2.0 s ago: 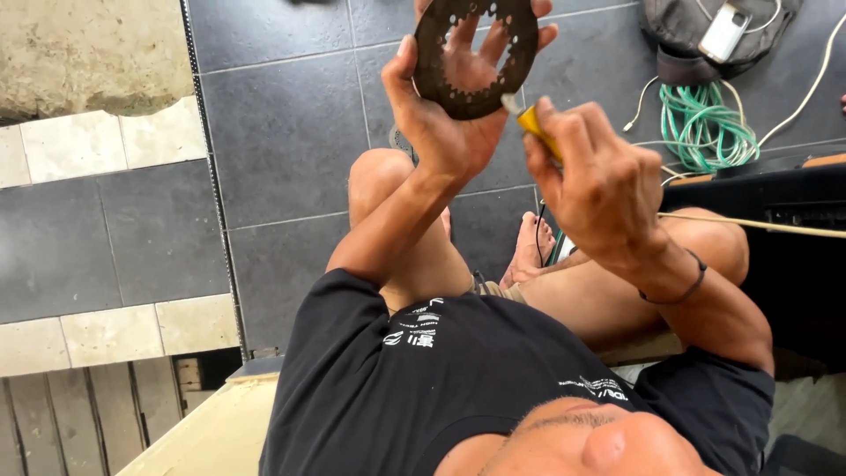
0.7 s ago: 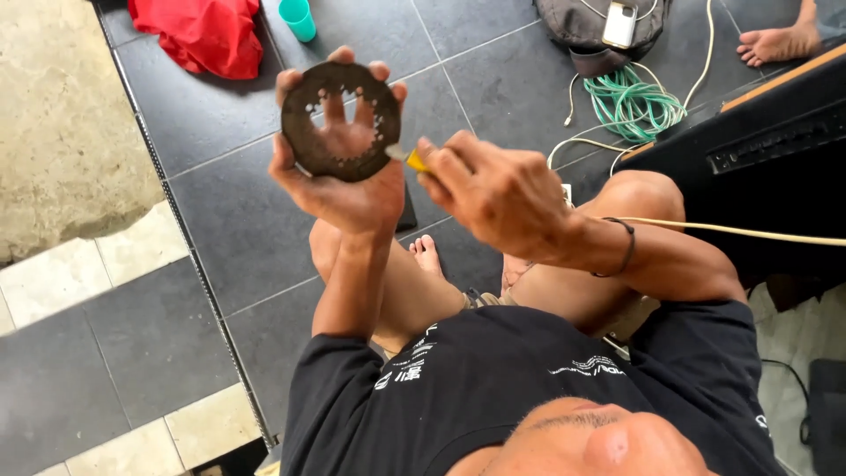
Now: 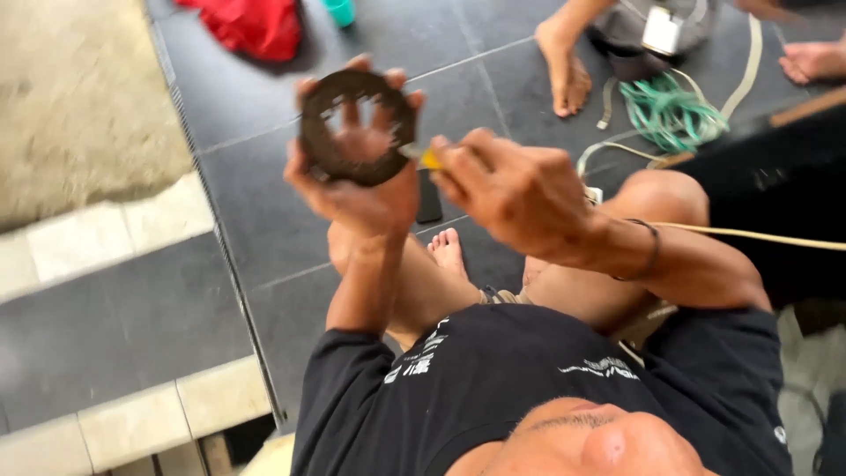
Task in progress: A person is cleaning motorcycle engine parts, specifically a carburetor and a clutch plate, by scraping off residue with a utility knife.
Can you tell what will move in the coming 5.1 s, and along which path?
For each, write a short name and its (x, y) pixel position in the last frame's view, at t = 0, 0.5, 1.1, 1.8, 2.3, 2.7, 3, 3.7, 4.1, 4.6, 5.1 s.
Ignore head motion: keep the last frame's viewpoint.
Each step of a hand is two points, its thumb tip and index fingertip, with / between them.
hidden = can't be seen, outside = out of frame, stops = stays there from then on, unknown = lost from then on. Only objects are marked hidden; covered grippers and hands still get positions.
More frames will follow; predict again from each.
dark toothed clutch plate: (357, 128) (361, 129) (373, 124) (445, 110) (485, 104) (494, 104) (492, 104) (492, 102) (491, 104) (500, 101) (503, 108)
yellow utility knife: (434, 159) (448, 148) (461, 146) (515, 151) (549, 151) (554, 156) (542, 164) (543, 160) (543, 157) (560, 146) (556, 158)
left hand: (298, 140)/(312, 79) (304, 142)/(318, 85) (314, 126)/(335, 75) (388, 92)/(430, 44) (433, 77)/(486, 37) (443, 72)/(497, 39) (443, 71)/(496, 43) (445, 63)/(499, 33) (444, 65)/(498, 37) (453, 63)/(506, 35) (459, 69)/(512, 42)
right hand: (446, 158)/(442, 131) (447, 164)/(447, 140) (463, 148)/(464, 123) (523, 151)/(533, 126) (552, 161)/(556, 132) (557, 164)/(568, 141) (550, 169)/(560, 143) (552, 162)/(564, 138) (549, 159)/(566, 135) (554, 160)/(572, 137) (564, 162)/(579, 139)

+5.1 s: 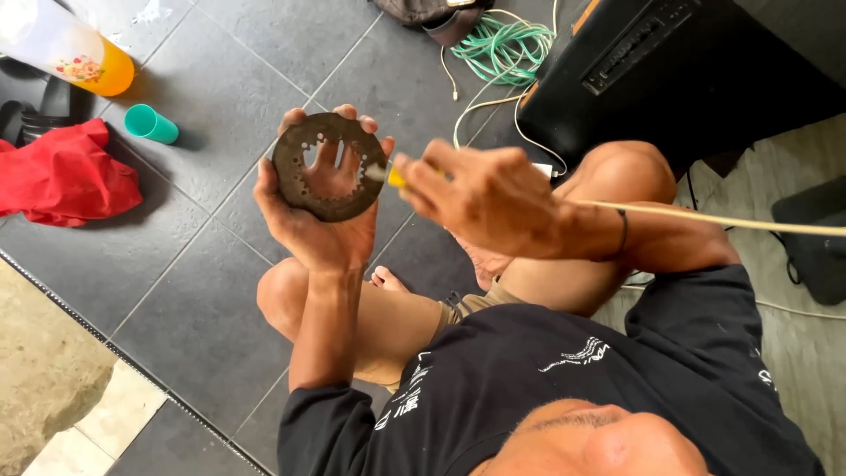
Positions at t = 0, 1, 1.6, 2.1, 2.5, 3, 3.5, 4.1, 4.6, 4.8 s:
dark toothed clutch plate: (329, 167) (321, 181) (309, 180) (310, 180) (314, 174) (316, 171) (304, 179) stops
yellow utility knife: (399, 178) (400, 177) (399, 174) (395, 191) (391, 189) (392, 187) (389, 175) (392, 176) (385, 190) (384, 179)
left hand: (267, 162)/(296, 112) (261, 178)/(287, 131) (250, 181)/(276, 129) (250, 179)/(273, 129) (253, 176)/(275, 125) (257, 174)/(279, 124) (245, 183)/(265, 134) stops
right hand: (409, 177)/(404, 154) (408, 187)/(396, 169) (402, 186)/(394, 162) (400, 187)/(392, 160) (401, 184)/(389, 165) (403, 185)/(391, 165) (396, 184)/(391, 163) (397, 185)/(392, 165) (392, 183)/(387, 164) (392, 178)/(381, 158)

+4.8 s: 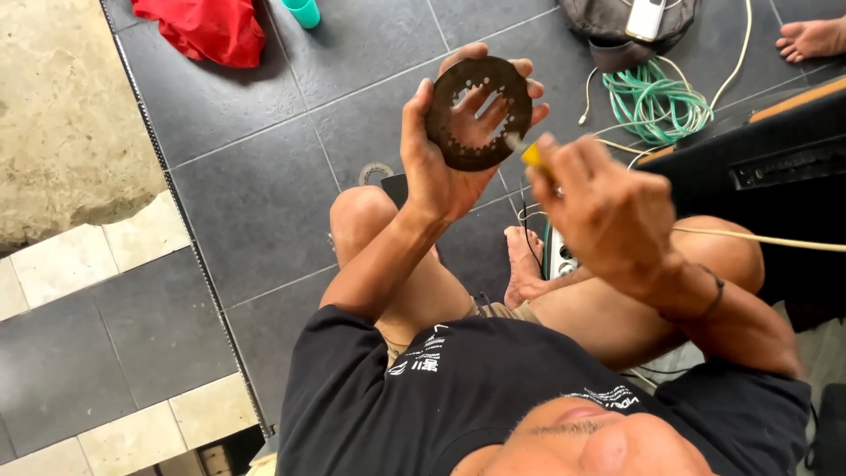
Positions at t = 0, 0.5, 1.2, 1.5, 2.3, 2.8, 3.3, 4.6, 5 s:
dark toothed clutch plate: (478, 114) (471, 115) (466, 112) (464, 116) (455, 114) (449, 110) (443, 116) (432, 119) (431, 120)
yellow utility knife: (535, 157) (542, 144) (545, 127) (534, 146) (523, 145) (522, 129) (508, 142) (504, 143) (501, 154)
left hand: (430, 86)/(477, 51) (421, 85)/(474, 53) (419, 85)/(467, 53) (415, 84)/(464, 57) (407, 85)/(450, 57) (401, 94)/(431, 57) (399, 104)/(422, 60) (391, 121)/(402, 69) (390, 124)/(401, 68)
right hand: (542, 161)/(549, 137) (548, 150)/(545, 133) (518, 127)/(546, 126) (515, 134)/(544, 136) (506, 135)/(536, 139) (488, 139)/(530, 149) (490, 138)/(522, 144) (480, 144)/(512, 147) (480, 147)/(515, 153)

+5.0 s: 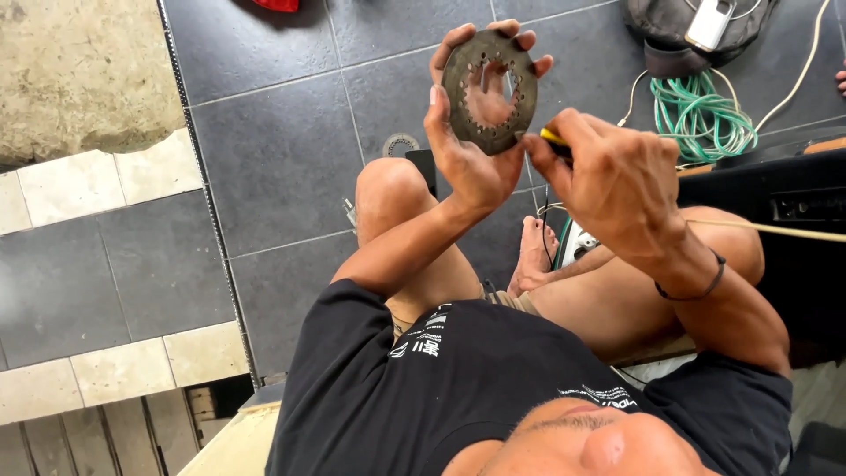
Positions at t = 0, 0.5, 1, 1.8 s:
dark toothed clutch plate: (489, 91) (492, 93) (534, 86) (540, 87)
yellow utility knife: (554, 139) (559, 133) (588, 150) (597, 146)
left hand: (445, 90)/(467, 29) (444, 93)/(471, 33) (480, 85)/(515, 17) (489, 90)/(520, 23)
right hand: (532, 129)/(568, 140) (531, 135)/(570, 148) (574, 136)/(611, 149) (574, 133)/(612, 150)

